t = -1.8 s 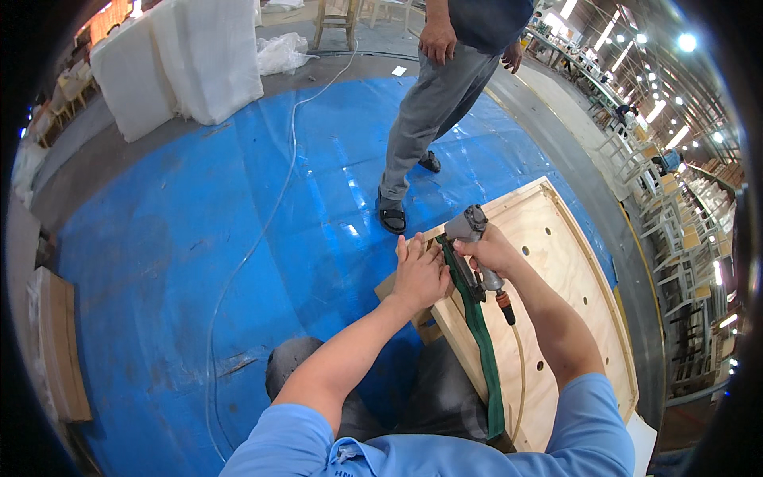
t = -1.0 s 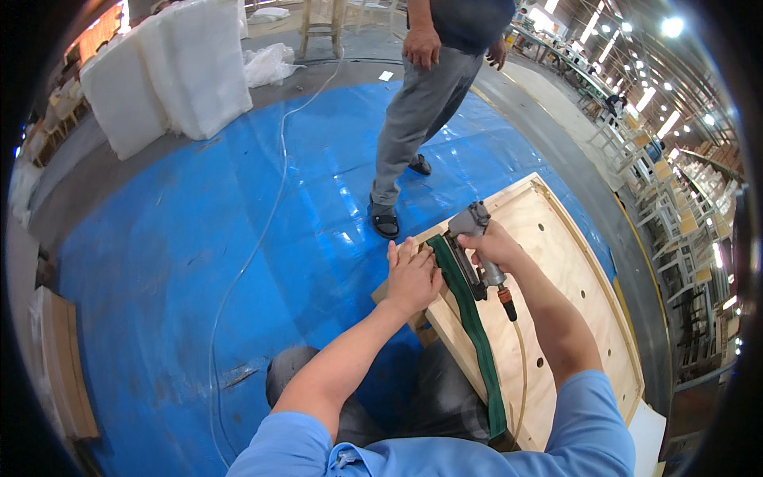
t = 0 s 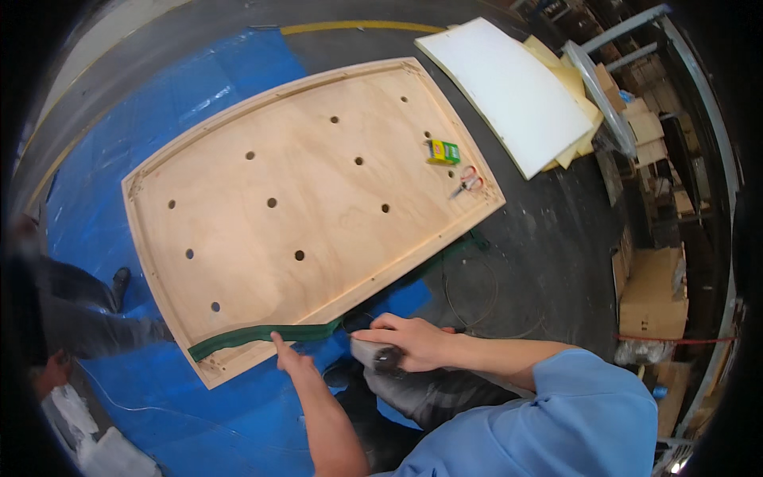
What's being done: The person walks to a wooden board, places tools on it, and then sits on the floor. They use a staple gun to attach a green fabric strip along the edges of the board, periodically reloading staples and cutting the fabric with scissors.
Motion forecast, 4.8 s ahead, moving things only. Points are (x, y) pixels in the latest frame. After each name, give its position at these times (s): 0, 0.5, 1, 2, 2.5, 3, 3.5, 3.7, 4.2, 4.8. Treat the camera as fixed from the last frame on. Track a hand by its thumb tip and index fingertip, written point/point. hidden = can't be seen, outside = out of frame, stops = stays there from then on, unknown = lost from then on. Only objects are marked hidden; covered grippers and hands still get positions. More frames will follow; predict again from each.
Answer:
pneumatic staple gun: (377, 354) (519, 309) (570, 211) (512, 113) (436, 112) (412, 119) (428, 116) stops
green webbing strap: (280, 333) (324, 335) (430, 364) (507, 209) (441, 220) (446, 216) (456, 208) (469, 201) (492, 186) (511, 178)
left hand: (272, 328)/(280, 338) (313, 317)/(326, 308) (388, 345)/(398, 338) (511, 216)/(514, 212) (492, 186)/(491, 182) (482, 189)/(482, 185) (482, 189)/(478, 187) (483, 187)/(478, 184) (489, 170)/(486, 168) (483, 179)/(479, 177)
right hand: (386, 360)/(355, 334) (519, 322)/(505, 294) (569, 225)/(565, 198) (516, 119)/(502, 107) (428, 113)/(423, 112) (403, 117)/(404, 113) (462, 184)/(453, 180) (457, 170)/(449, 167) (470, 182)/(476, 190) (492, 171)/(498, 175)

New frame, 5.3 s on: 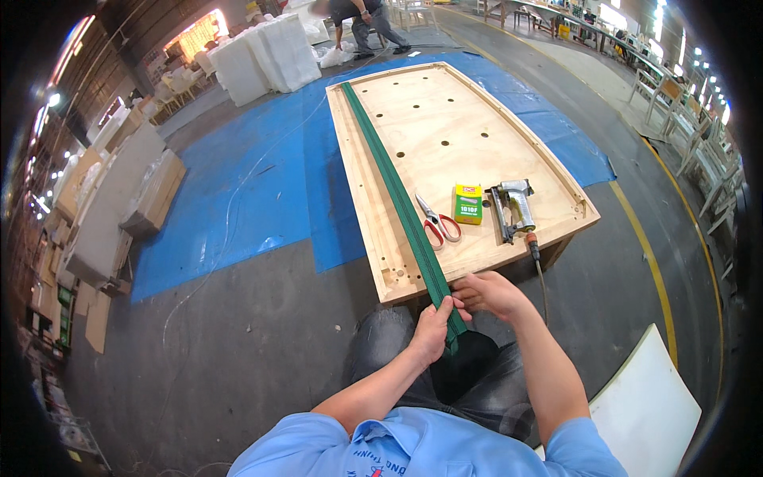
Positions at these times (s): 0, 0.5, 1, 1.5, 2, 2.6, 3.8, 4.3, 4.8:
green webbing strap: (401, 200) (409, 184) (406, 194) (403, 199) (404, 201) (400, 194) (398, 202) (403, 199) (394, 190)
left hand: (454, 293)/(465, 301) (428, 301)/(422, 276) (426, 292)/(432, 250) (421, 291)/(435, 265) (424, 303)/(429, 285) (434, 285)/(447, 291) (438, 295)/(448, 304) stops
right hand: (467, 276)/(457, 288) (438, 261)/(432, 276) (442, 298)/(436, 314) (443, 320)/(439, 335) (446, 326)/(441, 343) (447, 329)/(444, 344) (447, 341)/(442, 351) (444, 338)/(444, 341) (521, 208)/(535, 212)

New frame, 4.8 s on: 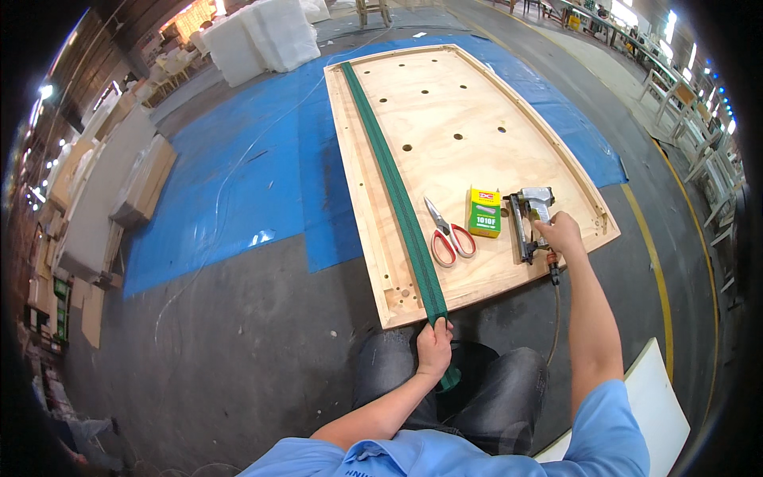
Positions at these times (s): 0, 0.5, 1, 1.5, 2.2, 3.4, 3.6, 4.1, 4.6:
pneumatic staple gun: (533, 218) (543, 213) (485, 307) (469, 320) (457, 323) (531, 350) (489, 333) (507, 360) (533, 359)
green webbing strap: (397, 194) (407, 207) (406, 202) (406, 202) (407, 205) (413, 215) (398, 210) (413, 174) (413, 174)
left hand: (443, 315)/(451, 326) (448, 315)/(454, 326) (452, 312)/(461, 328) (456, 315)/(463, 327) (454, 316)/(461, 322) (457, 352)/(467, 353) (456, 348)/(463, 348) (472, 365)/(495, 370) (494, 420)/(511, 373)
right hand: (538, 220)/(552, 224) (540, 208)/(545, 205) (470, 302)/(477, 295) (457, 316)/(463, 310) (445, 322)/(452, 318) (524, 328)/(527, 321) (491, 309)/(485, 311) (553, 329)/(503, 325) (575, 335)/(537, 326)

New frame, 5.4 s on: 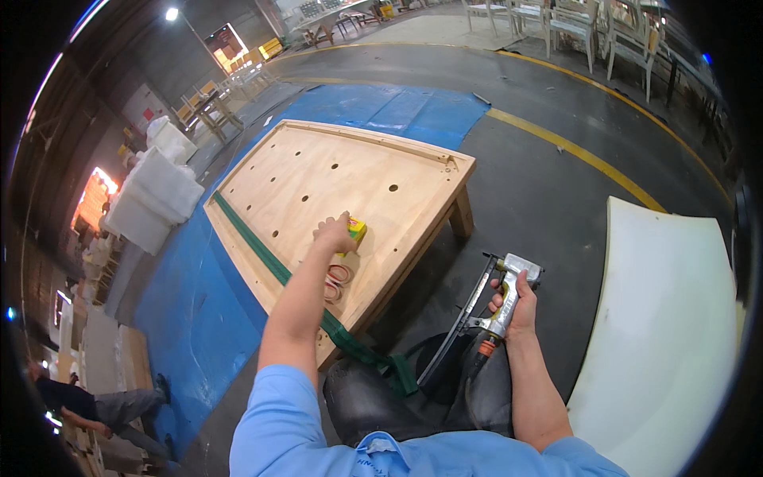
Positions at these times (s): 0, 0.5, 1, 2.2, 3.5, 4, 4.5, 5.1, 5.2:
pneumatic staple gun: (501, 298) (502, 296) (495, 300) (489, 300) (484, 293) (482, 294) (482, 292) (420, 322) (426, 323)
strip of metal staples: hidden hidden (358, 196) (346, 184) (467, 278) (470, 269) hidden hidden hidden
left hand: (353, 249)/(342, 213) (355, 221)/(347, 207) (369, 203)/(364, 197) (358, 186)/(353, 177) (464, 287)/(458, 269) (468, 280)/(463, 259) (478, 378)/(462, 357) (432, 348)/(414, 322) (424, 350)/(408, 324)
right hand: (527, 267)/(503, 269) (522, 267)/(498, 268) (518, 272)/(493, 272) (509, 272)/(483, 273) (511, 259)/(473, 264) (510, 260)/(471, 262) (509, 258)/(466, 257) (435, 309)/(397, 308) (439, 305)/(407, 302)

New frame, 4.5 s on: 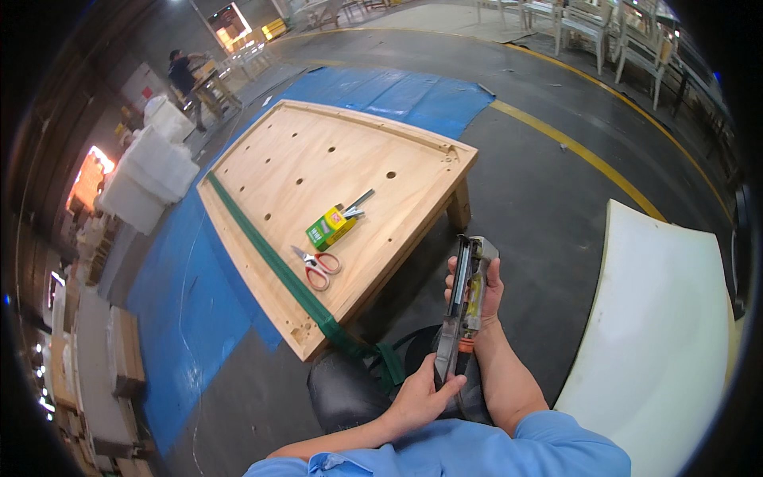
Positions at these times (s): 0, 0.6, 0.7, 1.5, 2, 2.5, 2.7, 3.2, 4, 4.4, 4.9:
pneumatic staple gun: (469, 290) (407, 316) (413, 317) (347, 327) (341, 326) (331, 326) (333, 326) (381, 323) (348, 318) (341, 320) (340, 323)
green webbing strap: (267, 252) (267, 252) (267, 252) (235, 286) (239, 284) (235, 287) (238, 283) (208, 300) (235, 277) stops
left hand: (459, 376)/(444, 353) (414, 344)/(398, 317) (406, 345)/(392, 318) (377, 338)/(392, 356) (386, 342)/(400, 356) (386, 340)/(399, 360) (389, 340)/(401, 357) (340, 341)/(355, 339) (310, 292)/(326, 293) stops
right hand: (499, 257)/(455, 254) (419, 306)/(381, 301) (423, 301)/(392, 295) (326, 327)/(334, 323) (320, 330)/(332, 327) (317, 333)/(326, 331) (318, 334)/(328, 331) (359, 319)/(371, 311) (326, 323)/(339, 317) (320, 327)/(333, 318) (320, 330)/(333, 322)

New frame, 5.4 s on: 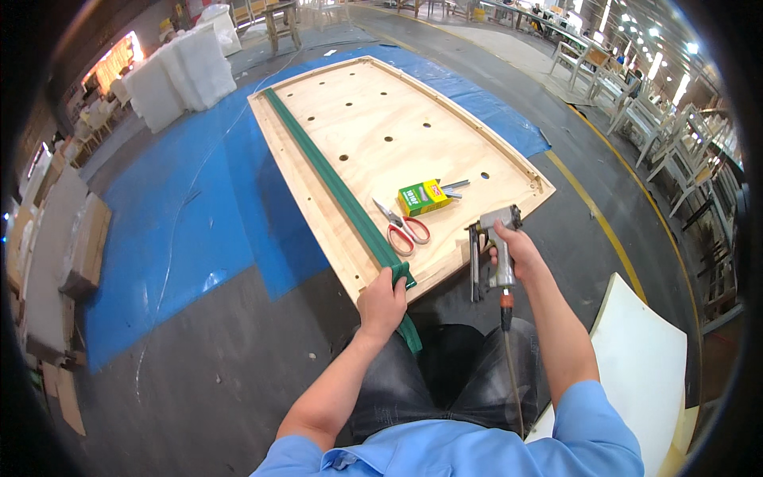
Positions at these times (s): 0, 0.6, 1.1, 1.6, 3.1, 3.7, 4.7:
pneumatic staple gun: (495, 247) (484, 212) (494, 207) (494, 207) (494, 207) (482, 210) (662, 337)
green webbing strap: (339, 191) (332, 185) (347, 191) (346, 192) (363, 190) (350, 193) (375, 148)
red-handled scissors: (402, 228) (402, 228) (396, 224) (452, 239) (409, 226) (407, 235) (407, 235)
left hand: (404, 279)/(392, 283) (396, 282)/(388, 290) (389, 276)/(383, 286) (381, 271)/(385, 265) (373, 270)/(374, 259) (390, 278)/(387, 273) (457, 304)/(438, 288)
right hand: (492, 217)/(489, 229) (485, 189)/(498, 202) (401, 231)/(408, 216) (455, 256)/(444, 233) (408, 236)/(412, 226) (487, 205)/(505, 190) (669, 321)/(683, 316)

